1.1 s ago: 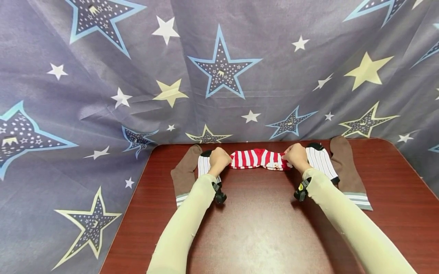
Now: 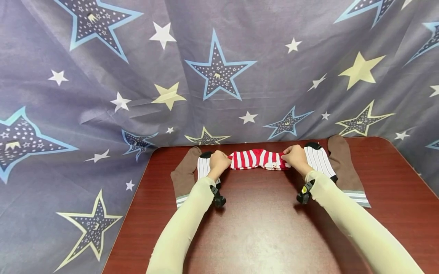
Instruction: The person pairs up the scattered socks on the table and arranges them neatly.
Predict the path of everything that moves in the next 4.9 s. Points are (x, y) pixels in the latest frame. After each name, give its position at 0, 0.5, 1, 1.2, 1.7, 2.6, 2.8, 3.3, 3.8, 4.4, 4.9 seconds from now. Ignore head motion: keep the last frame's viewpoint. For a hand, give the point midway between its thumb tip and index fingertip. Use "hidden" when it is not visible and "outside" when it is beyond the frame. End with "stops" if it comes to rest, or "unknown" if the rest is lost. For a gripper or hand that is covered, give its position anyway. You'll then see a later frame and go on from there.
left hand: (223, 161) (226, 154) (250, 147) (265, 147) (285, 157) (294, 164) (294, 164) unknown
right hand: (276, 155) (281, 149) (294, 141) (300, 140) (311, 142) (317, 152) (318, 153) (315, 154) (313, 155) (312, 156) (316, 153)

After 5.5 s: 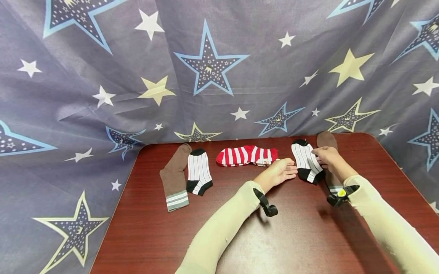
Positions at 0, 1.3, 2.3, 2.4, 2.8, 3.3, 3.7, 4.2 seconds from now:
white pinstriped ankle sock: (305, 161) (300, 162) (297, 165) (295, 164) (293, 163) (291, 164) (289, 165) (286, 166)
left hand: (288, 163) (287, 164) (285, 160) (286, 159) (286, 156) (285, 155) (284, 154) (281, 153)
right hand: (308, 152) (298, 158) (291, 163) (290, 164) (290, 159) (288, 160) (285, 160) (282, 161)

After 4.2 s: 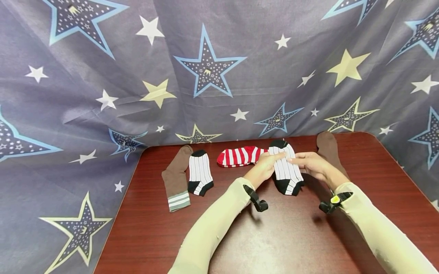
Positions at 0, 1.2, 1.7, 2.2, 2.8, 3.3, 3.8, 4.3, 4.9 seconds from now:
white pinstriped ankle sock: (285, 166) (273, 157) (270, 157) (269, 156) (265, 158) (262, 165) (257, 174) (257, 175) (255, 171)
left hand: (281, 153) (254, 147) (250, 148) (249, 152) (241, 151) (237, 162) (233, 169) stops
right hand: (281, 160) (281, 158) (281, 160) (282, 153) (278, 151) (274, 157) (269, 165) stops

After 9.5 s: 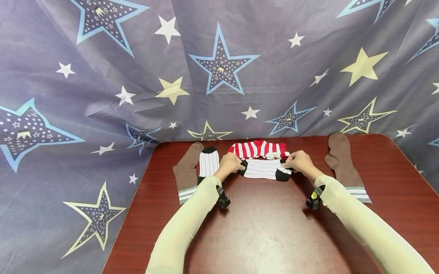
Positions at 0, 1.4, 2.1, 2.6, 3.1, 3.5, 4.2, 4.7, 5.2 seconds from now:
white pinstriped ankle sock: (209, 164) (209, 164) (211, 168) (211, 168) (211, 168) (212, 168) (215, 168) stops
left hand: (238, 167) (204, 156) (198, 159) (197, 160) (196, 163) (197, 164) (201, 165) (204, 167) (209, 167)
right hand: (278, 165) (247, 150) (229, 159) (224, 165) (221, 167) stops

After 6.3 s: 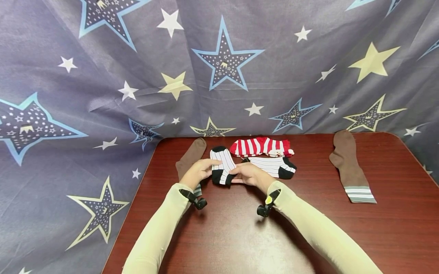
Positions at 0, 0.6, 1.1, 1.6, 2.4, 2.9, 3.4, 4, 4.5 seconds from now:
white pinstriped ankle sock: (222, 165) (224, 164) (226, 157) (234, 154) (251, 150) (259, 151) (264, 156) (266, 158) (266, 160)
left hand: (216, 162) (215, 157) (214, 153) (216, 151) (225, 150) (233, 152) (237, 160) stops
right hand: (223, 171) (226, 171) (233, 166) (244, 160) (265, 149) (275, 149) (280, 150) (281, 152) (281, 154)

